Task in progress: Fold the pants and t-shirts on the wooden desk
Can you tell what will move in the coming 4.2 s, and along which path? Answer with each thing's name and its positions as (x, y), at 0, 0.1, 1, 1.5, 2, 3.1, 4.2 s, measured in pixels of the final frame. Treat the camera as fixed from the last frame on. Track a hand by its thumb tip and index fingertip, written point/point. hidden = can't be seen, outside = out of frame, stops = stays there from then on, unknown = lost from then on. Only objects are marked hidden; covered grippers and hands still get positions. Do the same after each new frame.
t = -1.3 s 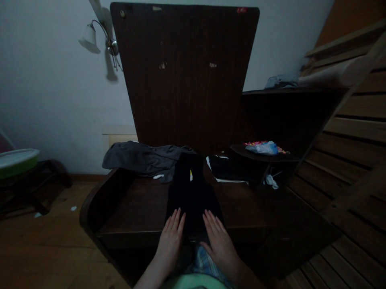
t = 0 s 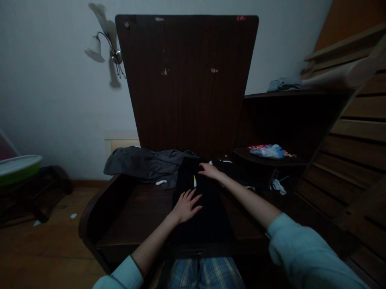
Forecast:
black t-shirt with white lettering: (198, 205) (199, 204) (198, 205) (198, 214) (200, 218) (199, 219) (201, 224)
left hand: (202, 208)/(202, 196) (202, 210)/(203, 197) (203, 212)/(203, 199) (183, 189)/(188, 187) (183, 199)/(186, 205) (183, 210)/(182, 215) (180, 205)/(180, 195)
right hand: (199, 173)/(198, 167) (194, 169)/(193, 160) (190, 168)/(191, 164) (196, 190)/(193, 185) (216, 211)/(222, 216) (220, 224)/(215, 219) (223, 220)/(225, 219)

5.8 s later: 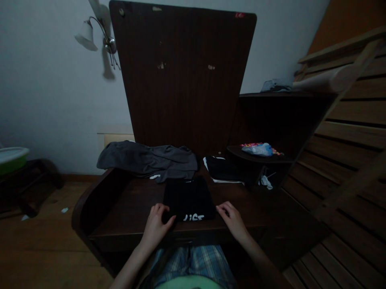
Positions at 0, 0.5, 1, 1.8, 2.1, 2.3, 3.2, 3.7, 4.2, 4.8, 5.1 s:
left hand: (172, 216)/(169, 213) (170, 209)/(167, 213) (172, 220)/(168, 213) (169, 220)/(168, 219) (170, 219)/(166, 216) (169, 217)/(164, 215) (165, 214)/(160, 211) (166, 221)/(168, 205) (165, 218)/(160, 210) (166, 208)/(167, 203) (168, 208)/(168, 202)
right hand: (217, 207)/(216, 213) (212, 211)/(213, 212) (211, 216)/(212, 207) (212, 218)/(210, 208) (212, 217)/(210, 208) (213, 218)/(211, 208) (213, 217)/(215, 207) (215, 220)/(211, 203) (216, 214)/(219, 207) (216, 203)/(214, 200) (211, 205)/(211, 200)

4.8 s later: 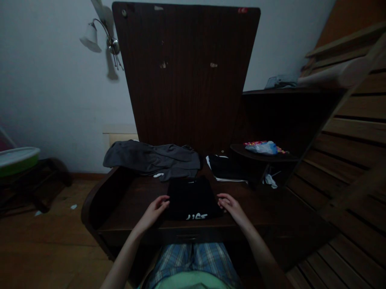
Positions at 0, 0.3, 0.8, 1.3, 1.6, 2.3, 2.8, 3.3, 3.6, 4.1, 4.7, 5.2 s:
left hand: (170, 205)/(170, 200) (172, 205)/(171, 200) (170, 199)/(169, 197) (169, 194)/(166, 194) (175, 193)/(171, 189) (173, 183)/(172, 182) (177, 187)/(176, 179) (178, 188)/(174, 180) (174, 183)/(170, 178) (175, 186)/(176, 179) (174, 183)/(171, 178) (173, 185)/(175, 178)
right hand: (219, 201)/(217, 198) (214, 203)/(214, 198) (214, 200)/(215, 197) (211, 197)/(215, 193) (208, 194)/(210, 188) (208, 187)/(206, 185) (208, 190)/(206, 186) (208, 189)/(207, 188) (208, 188)/(207, 186) (207, 189)/(205, 185) stops

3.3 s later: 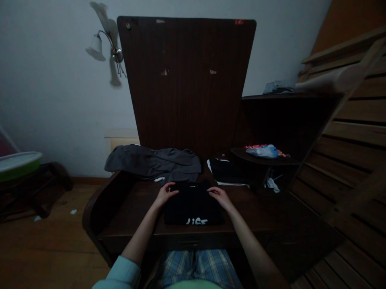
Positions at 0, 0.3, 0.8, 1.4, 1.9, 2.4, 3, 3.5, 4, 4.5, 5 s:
left hand: (179, 192)/(175, 184) (176, 187)/(171, 182) (176, 190)/(178, 183) (175, 187)/(172, 182) (174, 189)/(176, 182) (171, 187)/(170, 180) (170, 203)/(165, 194) (175, 208)/(172, 197) (168, 203)/(167, 195) (172, 205)/(171, 197) (176, 197)/(171, 189)
right hand: (209, 193)/(208, 192) (209, 192)/(208, 190) (208, 193)/(206, 188) (208, 194)/(206, 189) (208, 194)/(205, 188) (209, 192)/(208, 186) (218, 207)/(215, 196) (217, 209)/(214, 200) (218, 207)/(216, 200) (218, 206)/(216, 199) (216, 204)/(216, 199)

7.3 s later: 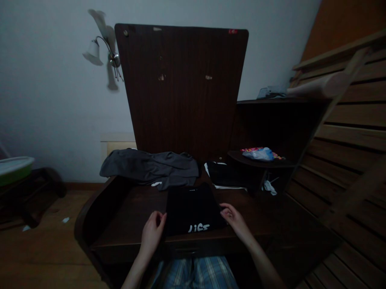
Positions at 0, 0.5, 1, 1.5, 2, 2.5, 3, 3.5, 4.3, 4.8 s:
left hand: (166, 214)/(164, 221) (170, 224)/(164, 232) (167, 215)/(160, 207) (176, 212)/(165, 194) (173, 212)/(169, 200) (169, 230)/(163, 235) (169, 233)/(164, 242) (168, 231)/(162, 241) (167, 222)/(163, 230) (165, 213)/(163, 223)
right hand: (221, 212)/(219, 207) (220, 226)/(218, 214) (218, 208)/(219, 208) (207, 208)/(209, 204) (207, 206)/(204, 201) (221, 223)/(223, 225) (220, 228)/(220, 227) (219, 230)/(219, 231) (221, 216)/(224, 225) (218, 209)/(223, 220)

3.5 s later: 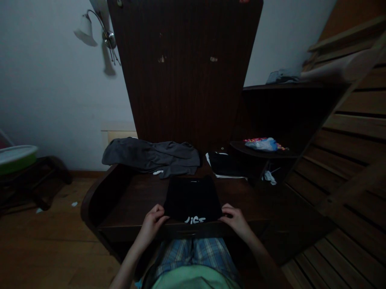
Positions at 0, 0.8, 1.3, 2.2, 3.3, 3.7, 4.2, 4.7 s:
black t-shirt with white lettering: (192, 199) (194, 199) (194, 199) (193, 199) (221, 164) (228, 164) stops
left hand: (169, 216)/(164, 225) (168, 207)/(164, 215) (167, 200)/(164, 209) (177, 199)/(177, 186) (211, 174)/(212, 167) (170, 176)/(174, 169) (159, 167)/(162, 165) (167, 175)/(167, 169)
right hand: (218, 216)/(218, 217) (220, 203)/(223, 212) (218, 197)/(222, 207) (206, 197)/(206, 192) (222, 165)/(222, 163) (205, 165)/(209, 159) (197, 167)/(199, 166) (192, 168)/(193, 165)

